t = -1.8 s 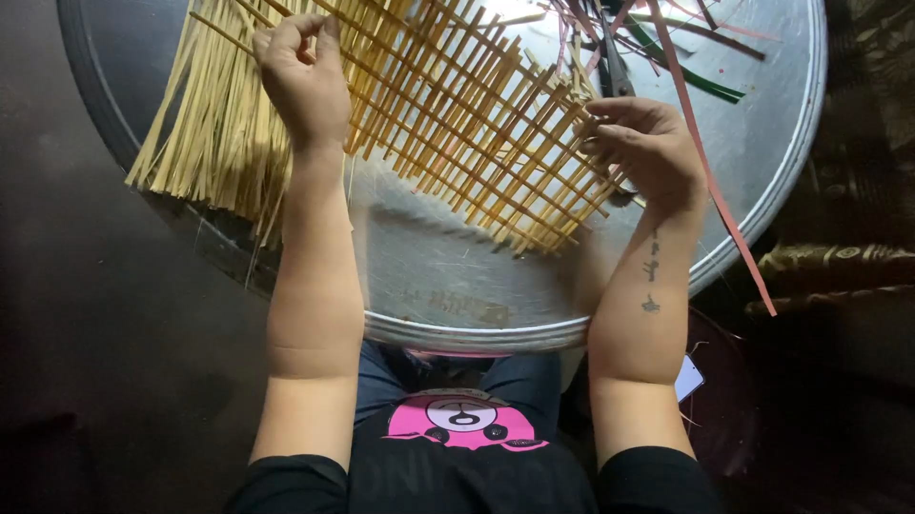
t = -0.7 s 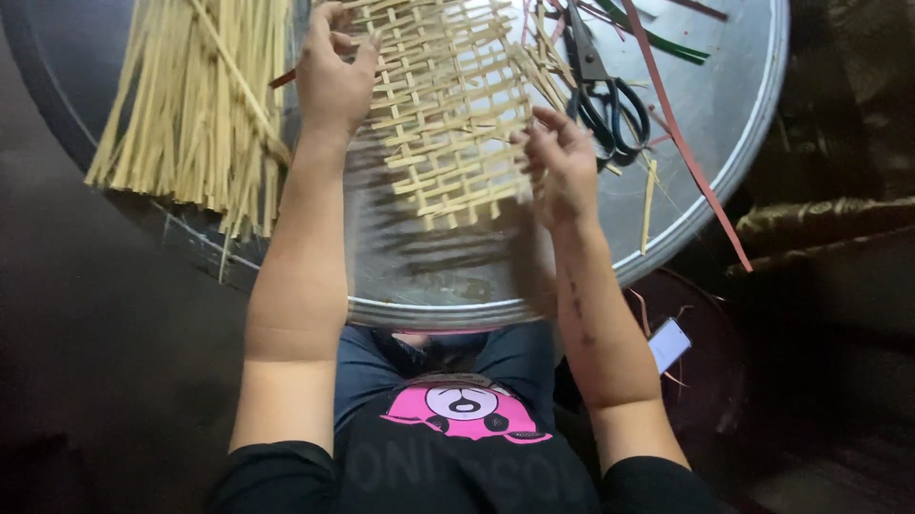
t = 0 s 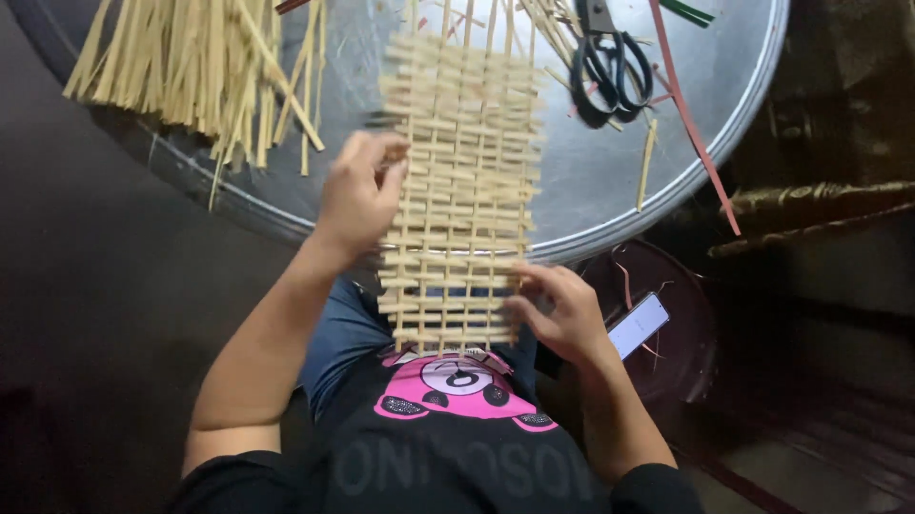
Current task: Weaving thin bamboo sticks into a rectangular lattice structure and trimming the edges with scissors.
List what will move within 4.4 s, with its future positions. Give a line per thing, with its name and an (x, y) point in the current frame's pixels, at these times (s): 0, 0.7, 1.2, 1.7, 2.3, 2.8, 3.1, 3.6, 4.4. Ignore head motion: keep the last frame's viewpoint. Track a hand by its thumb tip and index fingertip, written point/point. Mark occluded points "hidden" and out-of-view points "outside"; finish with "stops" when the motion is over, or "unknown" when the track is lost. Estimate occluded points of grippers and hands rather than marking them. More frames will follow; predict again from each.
woven bamboo lattice: (457, 193) (452, 231) (449, 229) (450, 228) (449, 227) stops
left hand: (405, 168)/(408, 145) (457, 99)/(460, 56) (429, 92)/(435, 102) (427, 92)/(444, 84) (434, 100)/(437, 94) (436, 101)/(439, 97) (464, 130)/(455, 100) (474, 153)/(461, 102) (480, 162)/(473, 118)
right hand: (503, 300)/(513, 268) (490, 102)/(498, 84) (480, 95)/(479, 89) (483, 91)/(480, 87) (494, 96)/(491, 84) (475, 148)/(479, 141) (478, 145)/(479, 139) (531, 114)/(528, 106) (530, 90)/(527, 89)

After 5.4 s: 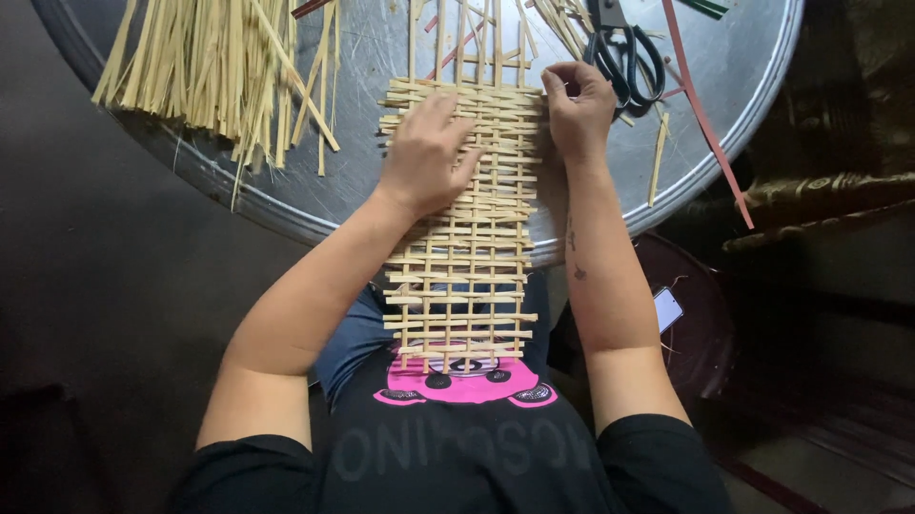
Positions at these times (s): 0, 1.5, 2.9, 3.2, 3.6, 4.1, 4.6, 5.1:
woven bamboo lattice: (462, 221) (461, 222) (478, 219) (475, 212) (472, 219) (477, 226) (484, 233) (484, 234)
black-handled scissors: (615, 29) (615, 29) (615, 29) (618, 26) (626, 21) (701, 162) (679, 146) (679, 146)
left hand: (481, 151)/(476, 126) (454, 56)/(430, 36) (457, 86)/(465, 69) (455, 79)/(460, 62) (457, 81)/(464, 66) (465, 87)/(475, 69) (478, 96)/(487, 80) (479, 93)/(490, 76)
right hand: (546, 71)/(543, 76) (642, 46)/(636, 47) (576, 57)/(579, 47) (631, 77)/(642, 54) (625, 77)/(644, 56) (721, 215)/(691, 187) (692, 187)/(666, 169) (712, 183)/(670, 170)

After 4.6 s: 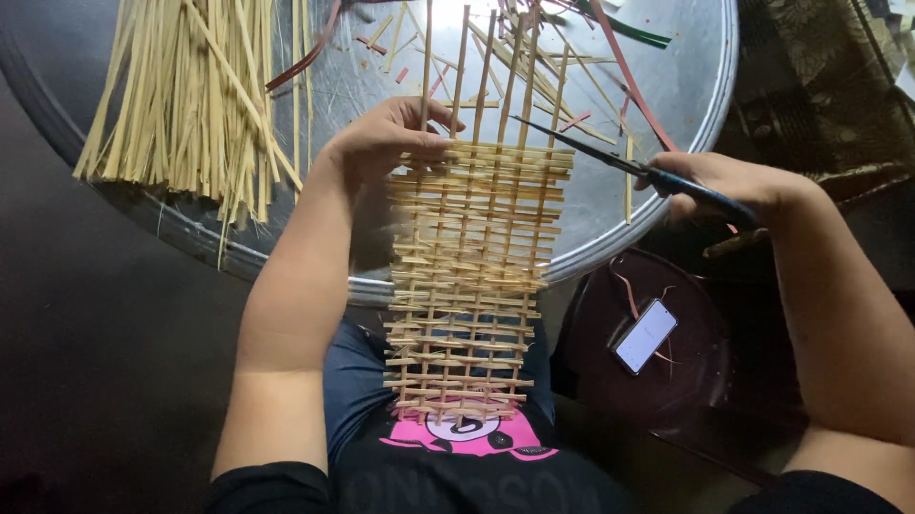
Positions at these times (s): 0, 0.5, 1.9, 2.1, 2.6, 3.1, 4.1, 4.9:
black-handled scissors: (643, 171) (644, 172) (627, 166) (627, 167) (625, 160) (613, 146) (606, 144) (584, 128)
left hand: (449, 146)/(456, 130) (449, 143)/(458, 127) (449, 144)/(459, 131) (450, 146)/(458, 134) (450, 148)/(458, 136) (448, 145)/(459, 134) (449, 146)/(463, 123) (447, 150)/(467, 99)
right hand: (662, 209)/(636, 194) (680, 203)/(639, 194) (653, 189)/(630, 194) (640, 213)/(654, 204) (633, 200)/(663, 195) (637, 174)/(618, 177) (633, 176)/(646, 171) (595, 150)/(606, 153)

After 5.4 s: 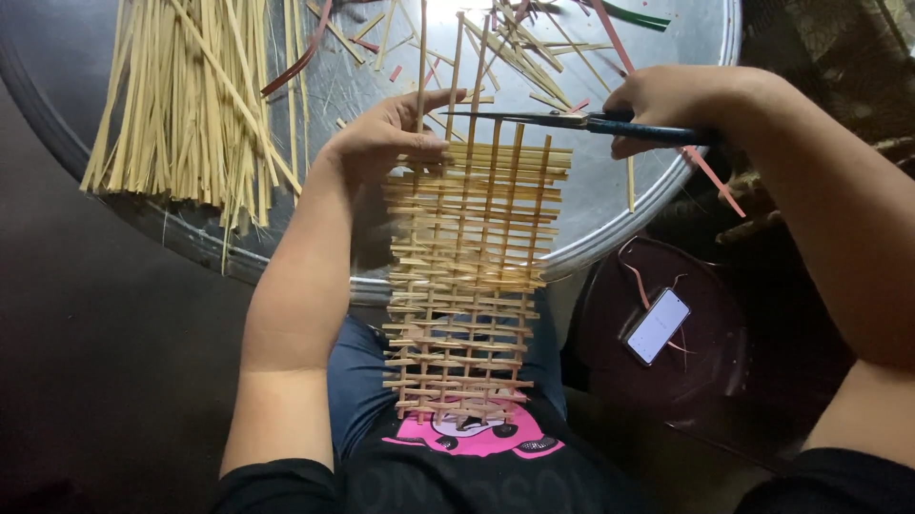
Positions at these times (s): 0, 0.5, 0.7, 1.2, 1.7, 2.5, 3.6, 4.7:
woven bamboo lattice: (466, 273) (467, 272) (468, 272) (469, 272) (471, 272) (468, 273) (466, 274) (498, 99)
black-handled scissors: (583, 123) (566, 117) (557, 115) (563, 115) (560, 107) (545, 111) (543, 78) (579, 81)
left hand: (444, 150)/(463, 95) (443, 150)/(458, 93) (440, 146)/(455, 83) (445, 150)/(449, 80) (447, 155)/(449, 81) (441, 149)/(457, 89) (446, 145)/(449, 143) (315, 49)/(310, 23)
right hand: (616, 154)/(629, 145) (568, 152)/(580, 133) (558, 145)/(578, 137) (590, 151)/(596, 134) (564, 142)/(581, 128) (576, 138)/(587, 128) (568, 110)/(585, 89) (748, 86)/(628, 47)

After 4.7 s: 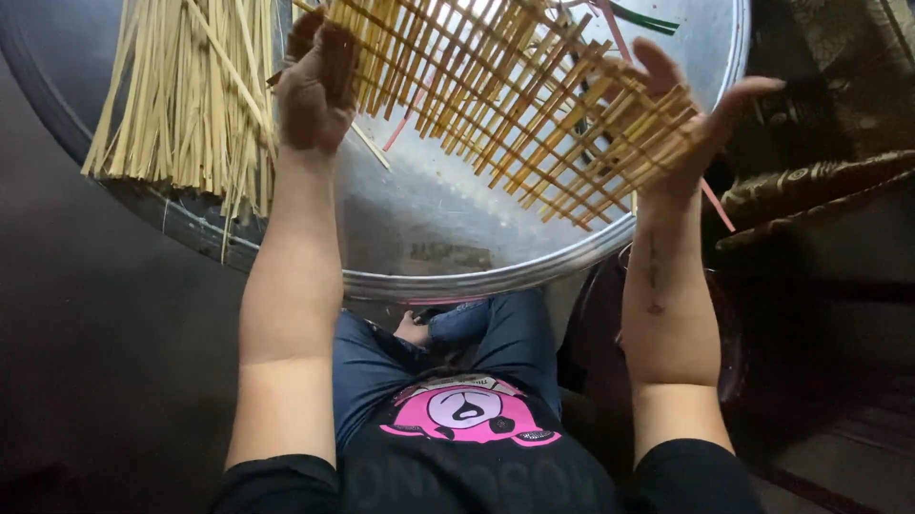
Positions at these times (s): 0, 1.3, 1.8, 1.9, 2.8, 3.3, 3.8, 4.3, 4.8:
woven bamboo lattice: (508, 97) (503, 118) (479, 97) (483, 91) (477, 95) (519, 95) (546, 92) (402, 168) (412, 213)
left hand: (326, 41)/(321, 14) (381, 41)/(353, 12) (339, 25)/(319, 45) (348, 27)/(328, 47) (355, 45)/(337, 50) (369, 58)/(363, 40) (404, 139)/(415, 140) (398, 268)/(404, 270) (454, 396)/(443, 362)
right hand: (761, 91)/(642, 48) (671, 101)/(679, 85) (684, 113)/(654, 93) (788, 102)/(664, 74) (622, 137)/(621, 127) (688, 71)/(692, 52) (830, 10)/(794, 25) (621, 146)/(621, 124) (628, 136)/(635, 111)

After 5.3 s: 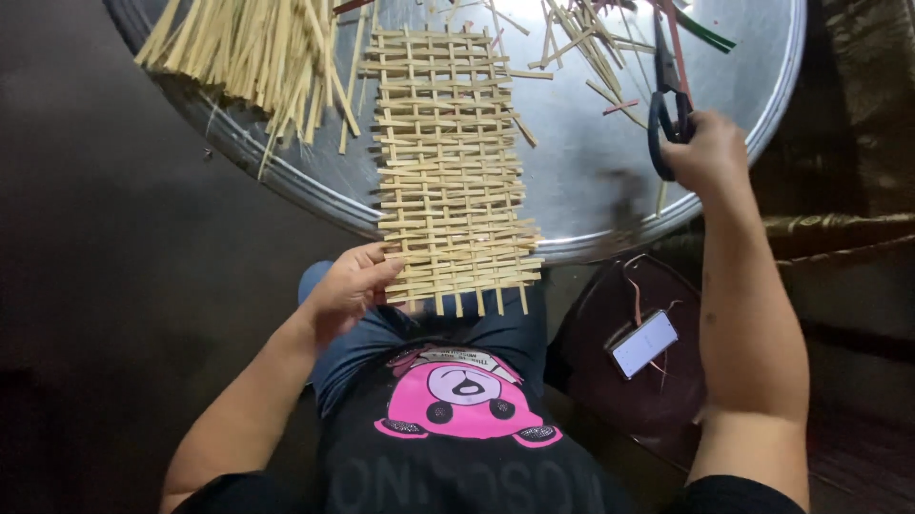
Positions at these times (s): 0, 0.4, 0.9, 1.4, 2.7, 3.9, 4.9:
woven bamboo lattice: (450, 164) (464, 145) (493, 134) (480, 118) (478, 120) (481, 125) (490, 128)
black-handled scissors: (668, 86) (632, 238) (614, 285) (593, 294) (580, 302) (570, 305) (575, 280)
left hand: (406, 261)/(423, 258) (437, 246)/(442, 219) (493, 198)/(487, 178) (441, 185)/(436, 159) (452, 191)/(443, 162) (447, 205)/(437, 170) (458, 203)/(451, 172)
right hand: (663, 144)/(674, 141) (593, 294)/(598, 279) (585, 340)/(588, 322) (605, 376)/(567, 310) (593, 392)/(551, 296) (539, 344)/(537, 327) (573, 349)/(543, 301)

